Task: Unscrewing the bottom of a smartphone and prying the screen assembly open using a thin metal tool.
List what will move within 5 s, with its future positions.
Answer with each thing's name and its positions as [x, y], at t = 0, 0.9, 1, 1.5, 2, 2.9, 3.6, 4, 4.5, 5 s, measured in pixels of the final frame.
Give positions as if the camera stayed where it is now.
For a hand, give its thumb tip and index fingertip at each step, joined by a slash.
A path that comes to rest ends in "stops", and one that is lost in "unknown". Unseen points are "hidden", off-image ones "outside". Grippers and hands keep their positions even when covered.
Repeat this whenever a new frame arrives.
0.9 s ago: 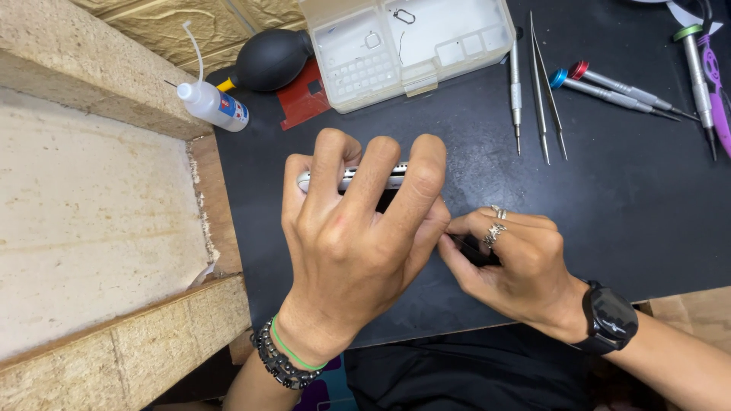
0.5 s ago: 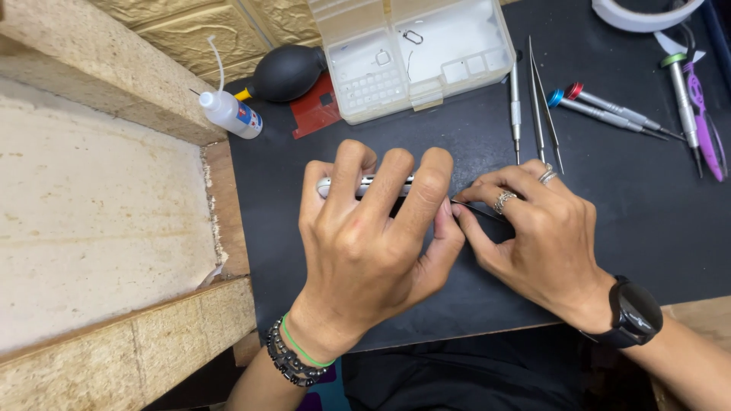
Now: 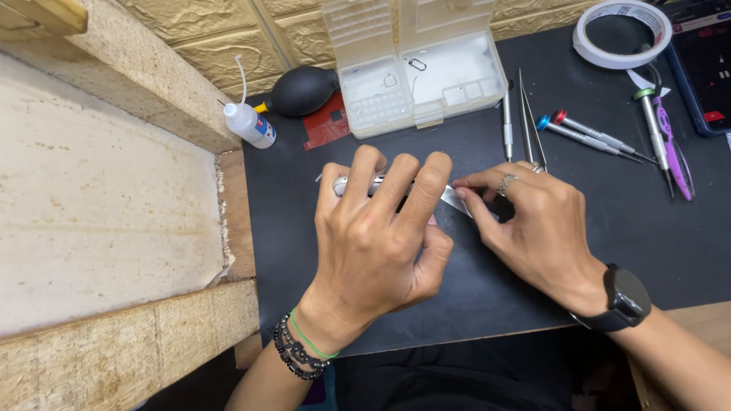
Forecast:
silver smartphone: [391, 196] [394, 208] [392, 208] [389, 212] [385, 214] [384, 211] stops
thin metal pry blade: [457, 202] [433, 220] stops
left hand: [424, 218]/[440, 160] [382, 230]/[393, 171] [379, 229]/[390, 170] [356, 230]/[370, 181] [337, 229]/[353, 184] [328, 235]/[349, 184] [328, 225]/[337, 173] [325, 226]/[334, 170] [326, 224]/[344, 183] [320, 235]/[327, 188]
right hand: [466, 187]/[461, 187] [428, 188]/[429, 191] [430, 189]/[427, 194] [432, 193]/[432, 192] [433, 193]/[433, 193] [437, 186]/[437, 190] [441, 187]/[439, 191] [439, 187]/[439, 191] stops

